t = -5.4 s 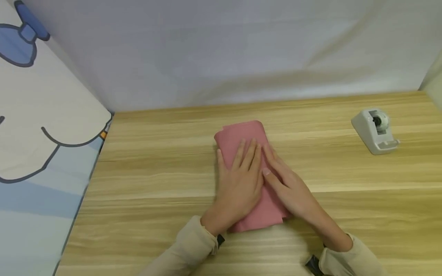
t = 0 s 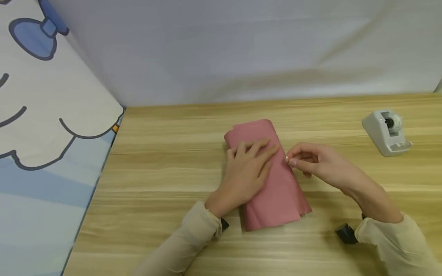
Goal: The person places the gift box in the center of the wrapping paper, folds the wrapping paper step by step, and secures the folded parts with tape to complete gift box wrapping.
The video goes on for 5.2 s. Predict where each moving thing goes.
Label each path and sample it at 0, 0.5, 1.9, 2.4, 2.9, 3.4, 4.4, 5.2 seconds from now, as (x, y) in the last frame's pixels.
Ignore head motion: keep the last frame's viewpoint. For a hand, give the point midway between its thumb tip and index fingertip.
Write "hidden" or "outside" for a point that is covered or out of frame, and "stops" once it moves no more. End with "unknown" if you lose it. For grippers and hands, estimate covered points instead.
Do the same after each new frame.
right hand: (281, 161) (280, 160) (269, 139) (269, 136) (268, 140) (287, 141) (289, 170) (272, 178)

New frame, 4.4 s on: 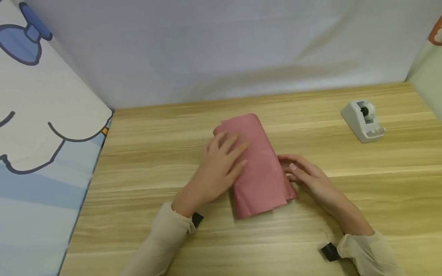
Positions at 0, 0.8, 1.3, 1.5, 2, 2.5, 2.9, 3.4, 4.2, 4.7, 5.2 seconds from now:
gift box in pink wrapping paper: (252, 162) (250, 158) (250, 157) (250, 156) (250, 156) (249, 156) (250, 155) stops
left hand: (245, 152) (252, 162) (251, 163) (249, 165) (251, 166) (251, 167) (248, 167) (244, 164) (239, 160) (241, 162) (235, 163)
right hand: (275, 160) (259, 167) (257, 172) (258, 175) (260, 173) (261, 168) (262, 168) (263, 167) (264, 179) (251, 189) (246, 189)

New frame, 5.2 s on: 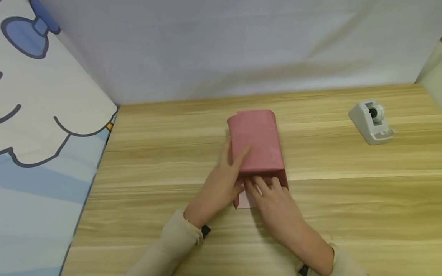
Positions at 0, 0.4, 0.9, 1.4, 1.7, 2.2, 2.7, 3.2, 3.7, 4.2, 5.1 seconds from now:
left hand: (240, 162) (230, 196) (231, 200) (224, 188) (233, 160) (243, 159) (253, 161) (257, 163) (259, 156) (260, 154) (266, 158)
right hand: (250, 189) (248, 189) (246, 191) (246, 190) (247, 189) (250, 187) (252, 192) (260, 189) (277, 177) (279, 177) (278, 173)

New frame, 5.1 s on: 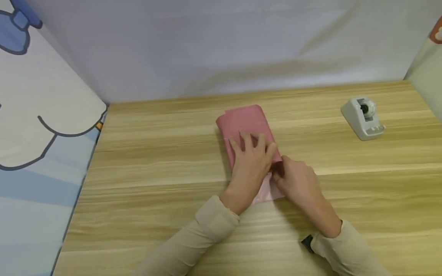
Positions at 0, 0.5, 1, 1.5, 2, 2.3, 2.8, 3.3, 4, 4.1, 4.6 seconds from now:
right hand: (273, 170) (279, 186) (274, 176) (277, 187) (277, 185) (277, 184) (276, 184) (277, 184) (275, 160) (273, 160) (267, 157)

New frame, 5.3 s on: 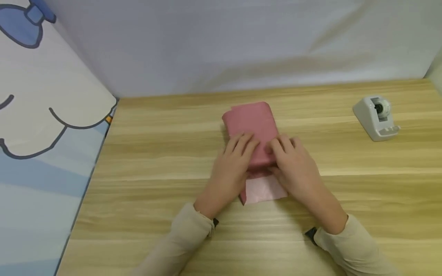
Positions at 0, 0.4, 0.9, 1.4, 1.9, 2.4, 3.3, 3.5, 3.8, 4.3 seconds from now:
left hand: (249, 153) (246, 152) (248, 154) (241, 161) (242, 185) (240, 192) (240, 188) (240, 192) (245, 210) (229, 182)
right hand: (264, 157) (262, 177) (255, 183) (251, 184) (255, 184) (256, 186) (256, 186) (256, 187) (252, 186) (253, 184)

